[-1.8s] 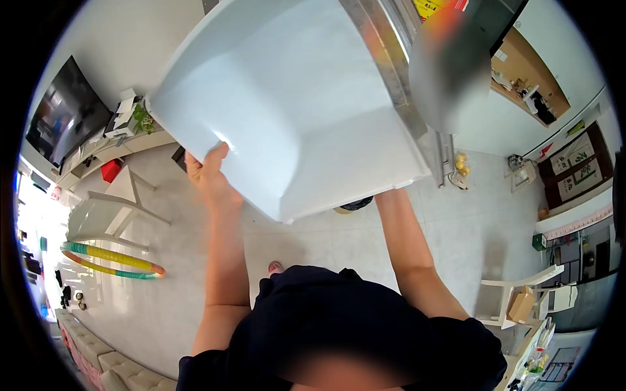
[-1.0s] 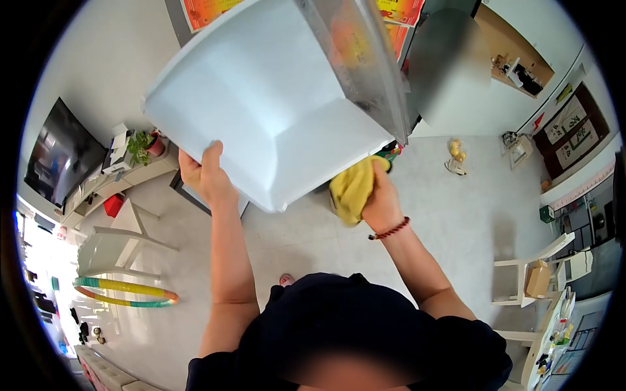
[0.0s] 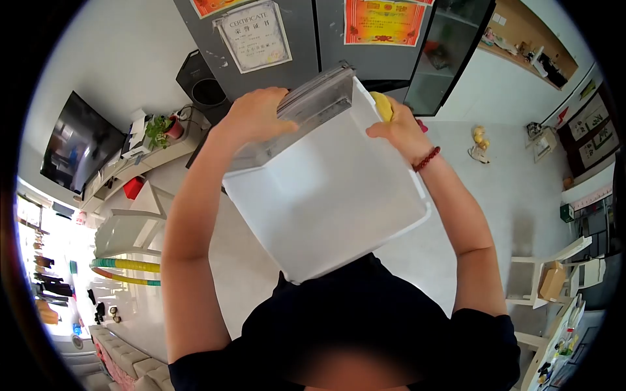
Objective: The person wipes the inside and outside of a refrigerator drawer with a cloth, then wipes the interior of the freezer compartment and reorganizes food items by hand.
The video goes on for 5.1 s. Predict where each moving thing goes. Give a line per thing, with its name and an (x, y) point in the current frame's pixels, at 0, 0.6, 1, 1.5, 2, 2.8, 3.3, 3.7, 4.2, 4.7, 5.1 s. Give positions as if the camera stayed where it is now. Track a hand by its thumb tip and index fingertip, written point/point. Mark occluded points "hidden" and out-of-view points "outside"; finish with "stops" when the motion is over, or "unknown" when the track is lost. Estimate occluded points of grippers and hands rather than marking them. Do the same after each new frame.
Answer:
white plastic freezer drawer with clear front: (323, 176) (340, 169) (342, 158) (369, 158) (383, 173) (377, 197) (380, 202) (381, 203) (388, 192) (375, 196) (372, 199)
yellow and black cleaning cloth: (382, 106) (357, 86) (386, 54) (331, 147) (339, 145) (333, 163) (340, 171) (335, 195) (343, 165) (339, 169) (322, 203)
left hand: (287, 127)/(282, 96) (281, 127)/(280, 108) (283, 133)/(282, 128) (300, 143)/(296, 133) (315, 155)/(306, 137) (314, 179)/(306, 151) (316, 181)/(309, 155) (318, 183)/(312, 157) (320, 174)/(312, 149) (310, 175)/(304, 153) (310, 181)/(307, 157)
right hand: (370, 130)/(367, 102) (359, 112)/(353, 95) (404, 15)/(387, 6) (335, 115)/(331, 112) (340, 111)/(349, 98) (340, 142)/(345, 122) (348, 148)/(352, 131) (332, 197)/(334, 190) (352, 146)/(353, 140) (336, 154)/(347, 135) (321, 207)/(319, 199)

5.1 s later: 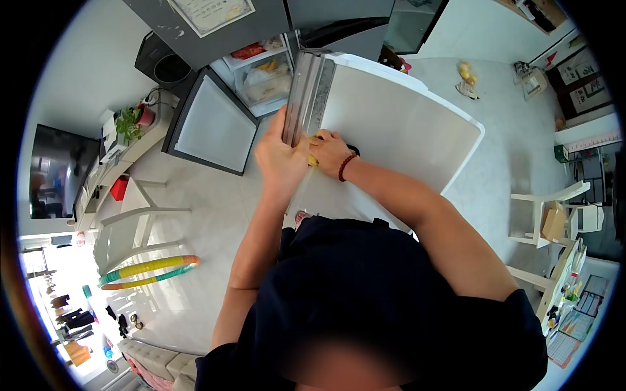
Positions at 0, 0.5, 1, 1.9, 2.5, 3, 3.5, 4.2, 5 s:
white plastic freezer drawer with clear front: (377, 145) (362, 137) (296, 113) outside hidden (260, 3) (294, 29) (312, 43) (315, 32)
yellow and black cleaning cloth: (315, 156) (325, 184) (475, 109) (400, 129) (458, 58) (438, 65) (312, 96) (306, 144) (305, 100)
left hand: (299, 135)/(291, 106) (291, 131)/(279, 108) (229, 122)/(218, 110) (146, 95)/(105, 100) unknown
right hand: (314, 161)/(310, 152) (311, 175)/(308, 178) (482, 85)/(452, 68) (416, 53)/(417, 37) outside outside (301, 57)/(302, 25) (288, 144)/(291, 138) (287, 90)/(288, 88)

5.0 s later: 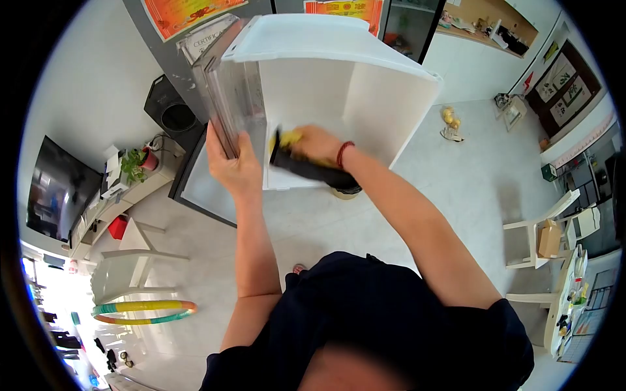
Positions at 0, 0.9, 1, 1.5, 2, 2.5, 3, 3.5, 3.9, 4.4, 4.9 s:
white plastic freezer drawer with clear front: (315, 103) (310, 87) (309, 88) (295, 86) (315, 80) (335, 104) (295, 87) (360, 108) (382, 108) (360, 112) (375, 102)
yellow and black cleaning cloth: (305, 158) (316, 150) (317, 165) (302, 151) (244, 124) (266, 84) (282, 193) (321, 118) (342, 82) (351, 135) (348, 98)
left hand: (241, 133)/(214, 118) (224, 140)/(190, 127) (223, 139)/(192, 127) (214, 124)/(182, 115) (212, 121)/(179, 110) (240, 135)/(205, 116) (206, 132)/(179, 120) (230, 132)/(212, 112) (258, 148)/(243, 125) (233, 147)/(222, 128) (253, 137)/(250, 116)
right hand: (290, 149)/(291, 148) (299, 116)/(294, 106) (294, 129)/(295, 132) (308, 121)/(301, 105) (249, 135)/(240, 116) (264, 79)/(268, 57) (282, 188)/(273, 184) (418, 160)/(404, 155) (424, 157)/(409, 150) (420, 149)/(404, 143) (388, 132)/(367, 127)

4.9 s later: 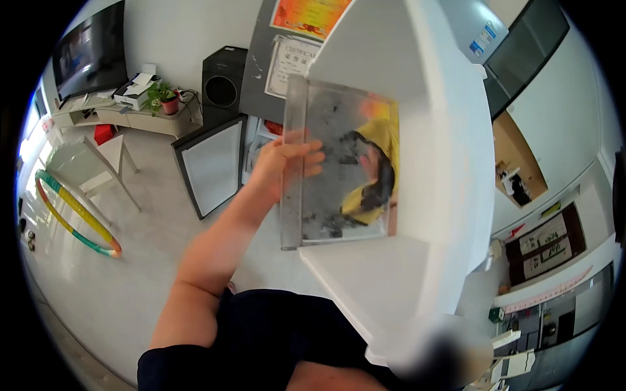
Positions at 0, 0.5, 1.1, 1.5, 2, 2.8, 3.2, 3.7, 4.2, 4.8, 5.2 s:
white plastic freezer drawer with clear front: (396, 176) (409, 170) (420, 196) (409, 189) (402, 166) (389, 171) (372, 151) (346, 161) (347, 154) (319, 163) (312, 159)
yellow and black cleaning cloth: (374, 166) (380, 171) (380, 173) (349, 179) (339, 178) (365, 173) (336, 227) (323, 243) (323, 224) (362, 244) (368, 232)
left hand: (305, 146)/(307, 131) (334, 170)/(329, 159) (343, 180)/(338, 168) (342, 173)/(335, 164) (334, 160)/(326, 153) (327, 176)/(319, 170) (309, 152)/(299, 146) (283, 148)/(271, 141) (286, 169)/(277, 154) (268, 201)/(260, 194) (264, 206)/(261, 194)
right hand: (387, 206)/(374, 194) (395, 168)/(380, 154) (404, 174)/(388, 156) (368, 177)/(356, 169) (364, 170)/(346, 160) (394, 173)/(383, 158) (370, 207)/(356, 197) (355, 226)/(341, 215) (340, 207)/(346, 204) (371, 208)/(370, 213) (373, 199)/(378, 204)

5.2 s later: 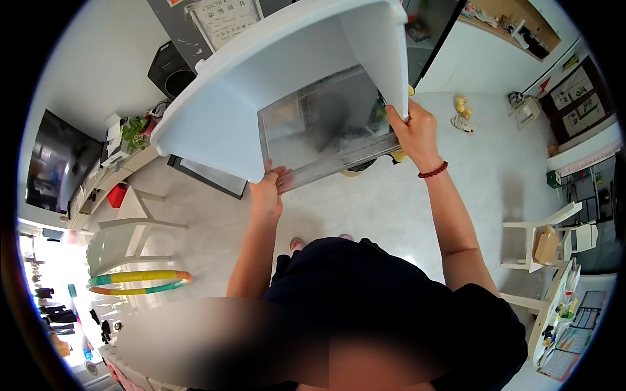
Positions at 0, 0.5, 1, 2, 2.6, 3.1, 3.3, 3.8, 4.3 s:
white plastic freezer drawer with clear front: (293, 98) (308, 75) (335, 97) (333, 96) (323, 98) (306, 96) (270, 120) (264, 168) (278, 156)
yellow and black cleaning cloth: (399, 152) (350, 130) (312, 181) (314, 123) (354, 128) (304, 141) (306, 165) (326, 176) (323, 163)
left hand: (275, 173)/(267, 160) (259, 159)/(258, 153) (263, 158)/(263, 150) (276, 169)/(277, 161) (269, 168)/(269, 163) (252, 165)/(251, 159) (241, 179)/(240, 174) (251, 221)/(254, 222) (249, 186)/(253, 200)
right hand: (387, 111)/(396, 112) (343, 109)/(351, 96) (292, 157)/(298, 153) (278, 133)/(275, 127) (344, 88)/(353, 89) (268, 165)/(265, 159) (290, 192)/(287, 173) (302, 198)/(303, 196) (301, 179)/(303, 177)

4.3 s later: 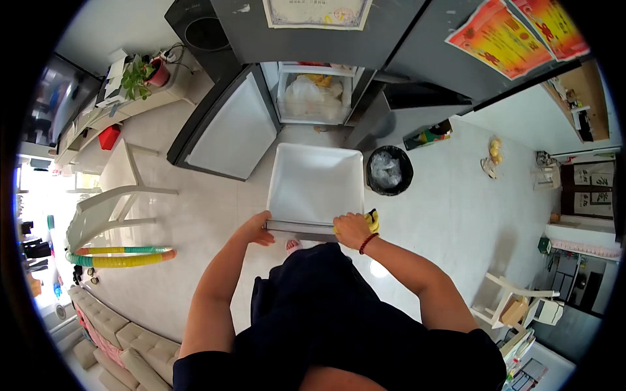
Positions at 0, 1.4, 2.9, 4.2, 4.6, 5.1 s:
white plastic freezer drawer with clear front: (316, 189) (316, 152) (310, 128) hidden (304, 107) (304, 107)
yellow and black cleaning cloth: (370, 221) (353, 166) (348, 138) (366, 162) (379, 174) (387, 157)
dark gray freezer door: (403, 112) (403, 112) (403, 112) (407, 108) (424, 109) (419, 103)
left hand: (271, 215)/(271, 227) (320, 87)/(321, 88) (295, 133)/(293, 142) (365, 105)/(366, 99) (386, 119)/(385, 110) (389, 136)/(389, 125)
right hand: (339, 231)/(341, 228) (331, 166)/(332, 167) (331, 138)/(329, 137) (370, 154)/(368, 151) (395, 164)/(390, 159) (403, 147)/(400, 143)

